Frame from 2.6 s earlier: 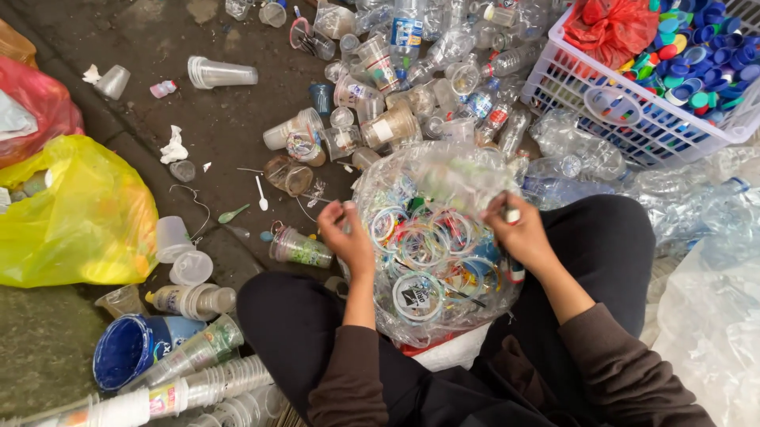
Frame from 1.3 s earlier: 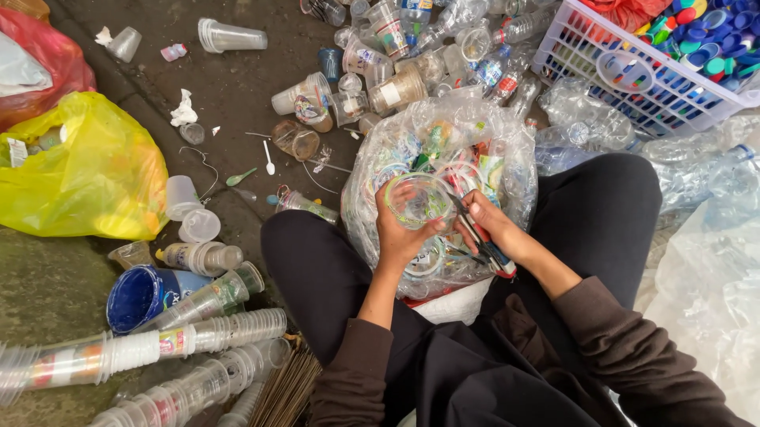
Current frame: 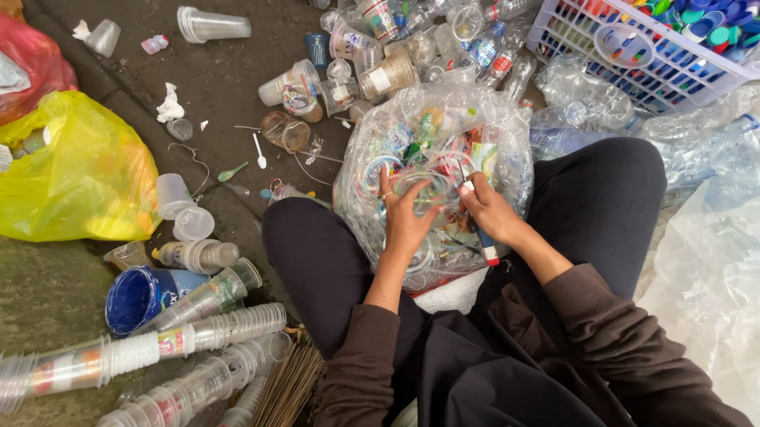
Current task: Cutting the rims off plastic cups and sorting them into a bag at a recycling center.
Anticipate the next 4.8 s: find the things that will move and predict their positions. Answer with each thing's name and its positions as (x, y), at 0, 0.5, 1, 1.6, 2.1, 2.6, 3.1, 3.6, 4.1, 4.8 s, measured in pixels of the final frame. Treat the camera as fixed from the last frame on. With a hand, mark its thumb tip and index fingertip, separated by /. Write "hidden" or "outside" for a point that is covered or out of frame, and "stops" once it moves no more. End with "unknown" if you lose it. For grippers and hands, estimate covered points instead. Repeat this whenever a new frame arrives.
red and black utility knife: (481, 228) (470, 203) (463, 218) (461, 216) (459, 218) (460, 222) (469, 220) (477, 205) (468, 204) (470, 199)
left hand: (439, 208)/(427, 190) (425, 203)/(419, 201) (422, 205)/(421, 199) (420, 203)/(423, 202) (416, 205)/(420, 195) (413, 203)/(417, 199) (418, 209)/(423, 206) (423, 202)/(417, 197) (439, 205)/(383, 172) (431, 205)/(391, 173)
right hand: (461, 188)/(464, 191) (463, 196)/(465, 194) (449, 213)/(460, 207) (446, 212)/(459, 209) (443, 215)/(456, 213) (442, 217)/(456, 215) (435, 210)/(451, 205) (448, 195)/(444, 169) (449, 196)/(442, 168) (451, 193)/(449, 172)

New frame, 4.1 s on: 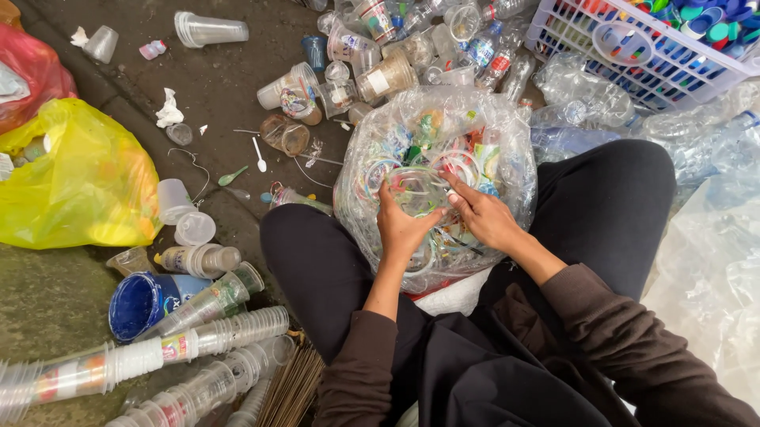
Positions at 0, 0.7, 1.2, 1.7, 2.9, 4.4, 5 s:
clear plastic cup with green label: (417, 193) (415, 192) (420, 188) (418, 188) (411, 176) (417, 185) (419, 186)
red and black utility knife: (470, 205) (472, 200) (485, 210) (479, 223) (469, 212) (486, 207) (485, 205)
left hand: (441, 207)/(385, 175) (433, 207)/(393, 176) (438, 202)/(409, 160) (429, 202)/(426, 200) (422, 198)/(425, 194) (422, 199)/(416, 189) (433, 207)/(429, 205)
right hand: (451, 198)/(444, 170) (453, 195)/(451, 174) (450, 202)/(443, 179) (443, 211)/(456, 183) (440, 200)/(441, 175) (449, 198)/(443, 168) (447, 195)/(443, 167)

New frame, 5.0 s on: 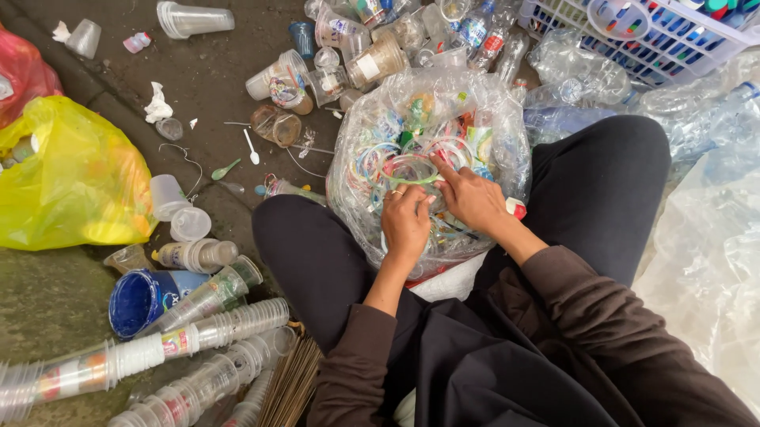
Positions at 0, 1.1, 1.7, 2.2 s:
clear plastic cup with green label: (411, 176) (408, 173) (415, 178) (410, 195)
red and black utility knife: (479, 193) (476, 197) (485, 196) (459, 201)
left hand: (425, 196)/(421, 195) (420, 194)/(419, 182) (379, 185)/(382, 189) (410, 211)/(383, 174)
right hand: (439, 184)/(435, 155) (437, 186)/(434, 158) (447, 189)/(448, 176) (431, 192)/(420, 165)

